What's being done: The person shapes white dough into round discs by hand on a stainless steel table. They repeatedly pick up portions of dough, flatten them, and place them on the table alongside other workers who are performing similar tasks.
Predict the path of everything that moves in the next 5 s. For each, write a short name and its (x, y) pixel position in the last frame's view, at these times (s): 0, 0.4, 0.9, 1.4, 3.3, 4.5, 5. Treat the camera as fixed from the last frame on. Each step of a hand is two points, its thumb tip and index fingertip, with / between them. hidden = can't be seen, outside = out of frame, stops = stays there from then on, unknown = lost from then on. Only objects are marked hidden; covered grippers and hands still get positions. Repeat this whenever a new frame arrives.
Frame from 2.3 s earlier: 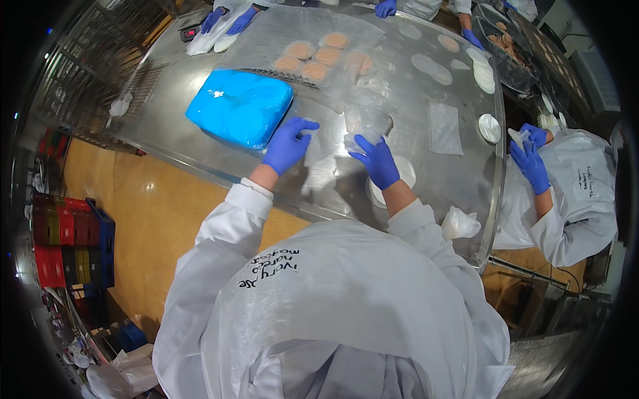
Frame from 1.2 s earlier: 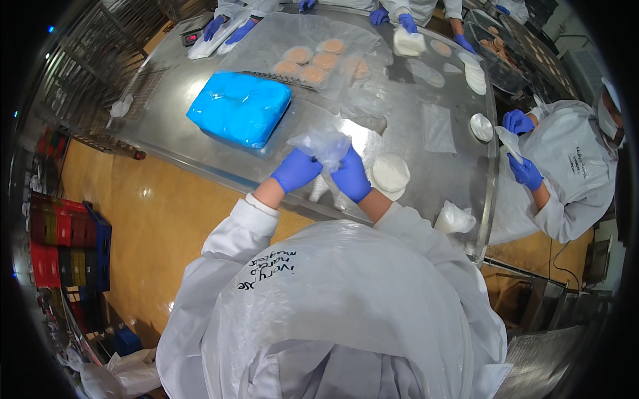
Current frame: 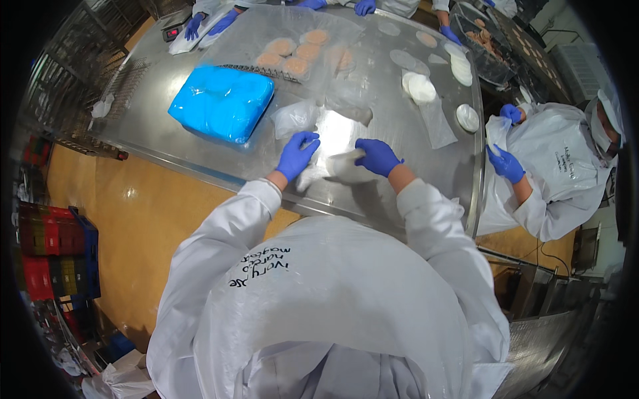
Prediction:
stack of white round sheets: (336, 163) (342, 114) (320, 155) (315, 177) (288, 180) (300, 150) (315, 172)
left hand: (315, 139)/(318, 138) (306, 105)/(334, 99) (311, 154)/(318, 141) (296, 165)/(312, 156) (270, 155)/(300, 164) (291, 162)/(285, 144) (285, 146)/(289, 137)
right hand: (357, 162)/(356, 148) (338, 126)/(369, 102) (369, 121)/(368, 117) (351, 164)/(351, 159) (299, 193)/(298, 186) (327, 152)/(320, 140) (331, 163)/(327, 162)

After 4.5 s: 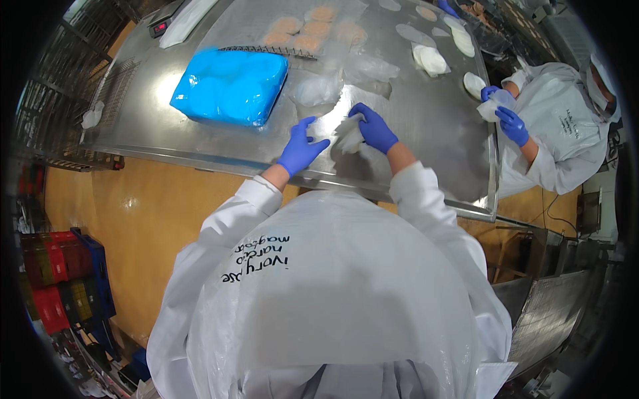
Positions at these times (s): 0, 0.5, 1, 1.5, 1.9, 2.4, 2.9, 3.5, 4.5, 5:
stack of white round sheets: (335, 125) (351, 147) (356, 121) (334, 125) (362, 148) (359, 132) (339, 143) (346, 149) (357, 143) (351, 103)
left hand: (325, 138)/(314, 120) (320, 121)/(321, 112) (312, 132)/(316, 117) (325, 131)/(324, 114) (308, 119)/(313, 111) (343, 136)/(348, 111) (335, 148)/(325, 135) (317, 142)/(323, 139) (337, 134)/(334, 124) (331, 113)/(329, 99)
right hand: (358, 126)/(350, 114) (363, 137)/(359, 136) (367, 128)/(357, 115) (349, 135)/(379, 108) (374, 136)/(369, 134) (381, 129)/(377, 104) (358, 130)/(348, 122) (354, 141)/(346, 140) (363, 140)/(359, 138) (382, 109)/(376, 85)

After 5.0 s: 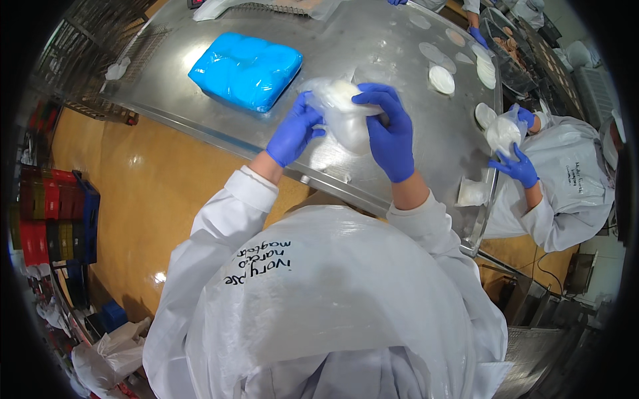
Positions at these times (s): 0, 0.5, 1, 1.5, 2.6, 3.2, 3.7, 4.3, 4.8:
stack of white round sheets: (339, 105) (327, 141) (336, 145) (330, 131) (333, 125) (354, 145) (327, 139) (340, 108) (361, 131)
left hand: (321, 111)/(323, 98) (317, 140)/(324, 135) (313, 134)/(316, 128) (314, 128)/(315, 117) (335, 151)/(339, 150) (312, 125)/(318, 125) (302, 117)/(325, 119) (325, 106)/(325, 93) (321, 131)/(323, 126)
right hand: (365, 114)/(362, 90) (344, 138)/(338, 117) (345, 129)/(340, 124) (341, 124)/(338, 104) (348, 118)/(346, 105) (365, 141)/(360, 134) (339, 139)/(343, 126) (358, 104)/(373, 89) (370, 122)/(371, 116)

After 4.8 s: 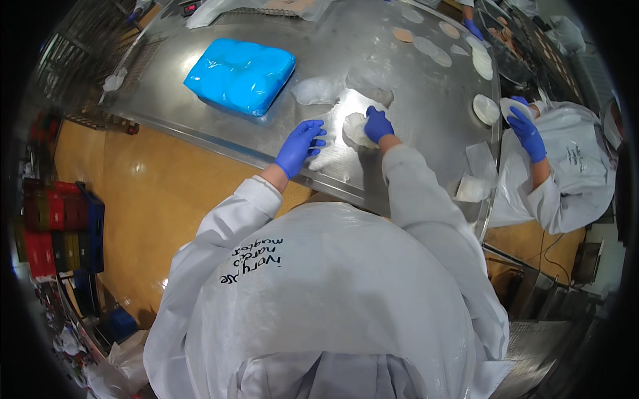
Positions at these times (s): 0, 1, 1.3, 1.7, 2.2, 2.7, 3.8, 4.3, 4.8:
stack of white round sheets: (359, 130) (329, 124) (319, 129) (353, 130) (323, 111) (318, 143) (324, 123) (318, 114) (341, 147)
left hand: (318, 132)/(320, 127) (321, 137)/(329, 133) (311, 125)/(318, 119) (303, 134)/(302, 129) (295, 123)/(298, 116) (307, 134)/(317, 125) (291, 132)/(303, 138) (301, 117)/(311, 111) (289, 118)/(296, 115)
right hand: (368, 120)/(369, 114) (337, 129)/(349, 109) (336, 123)/(325, 119) (354, 117)/(351, 117) (336, 121)/(328, 110) (330, 139)/(333, 122) (341, 119)/(335, 107) (328, 124)/(340, 107) (347, 132)/(346, 134)

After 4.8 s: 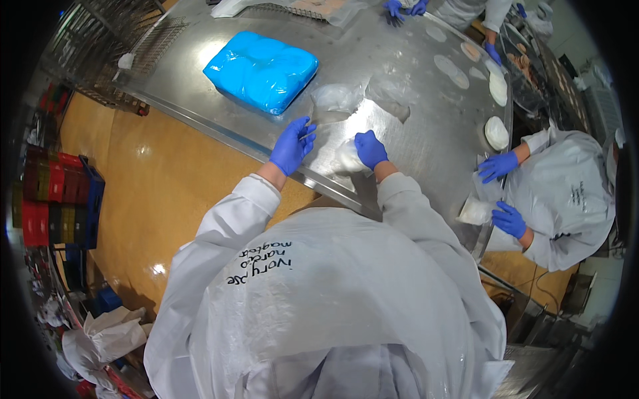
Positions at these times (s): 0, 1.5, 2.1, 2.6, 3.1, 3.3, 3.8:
stack of white round sheets: (351, 156) (340, 113) (368, 149) (343, 191) (333, 163) (326, 155) (375, 168)
left hand: (305, 122)/(312, 119) (319, 110)/(330, 103) (309, 115)/(320, 117) (291, 134)/(302, 135) (310, 131)/(335, 145) (320, 141)/(321, 139) (312, 142)/(313, 140)
right hand: (359, 141)/(358, 143) (346, 115)/(361, 105) (360, 139)/(361, 135) (350, 174)/(347, 175) (337, 155)/(345, 139) (330, 150)/(335, 127) (410, 192)/(419, 173)

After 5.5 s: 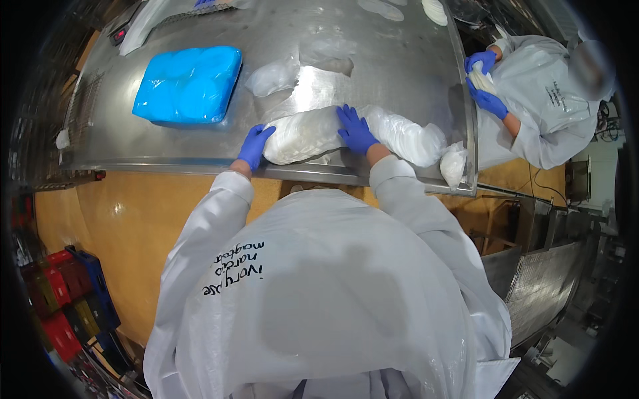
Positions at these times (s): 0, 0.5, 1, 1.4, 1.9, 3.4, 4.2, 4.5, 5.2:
stack of white round sheets: (324, 132) (315, 134) (294, 139) (317, 130) (322, 130) (361, 131) (365, 129) (352, 128) (322, 130)
left hand: (274, 128)/(270, 126) (283, 136)/(272, 126) (285, 141)/(274, 125) (284, 133)/(277, 123) (284, 134)/(279, 124) (352, 140)/(351, 127) (360, 118)/(355, 110) (332, 101)/(327, 94) (280, 135)/(264, 119)
right hand: (347, 133)/(346, 110) (331, 139)/(325, 115) (311, 146)/(300, 124) (345, 125)/(343, 105) (359, 140)/(368, 118) (380, 133)/(385, 116) (374, 142)/(366, 128) (361, 146)/(378, 119) (339, 134)/(332, 120)

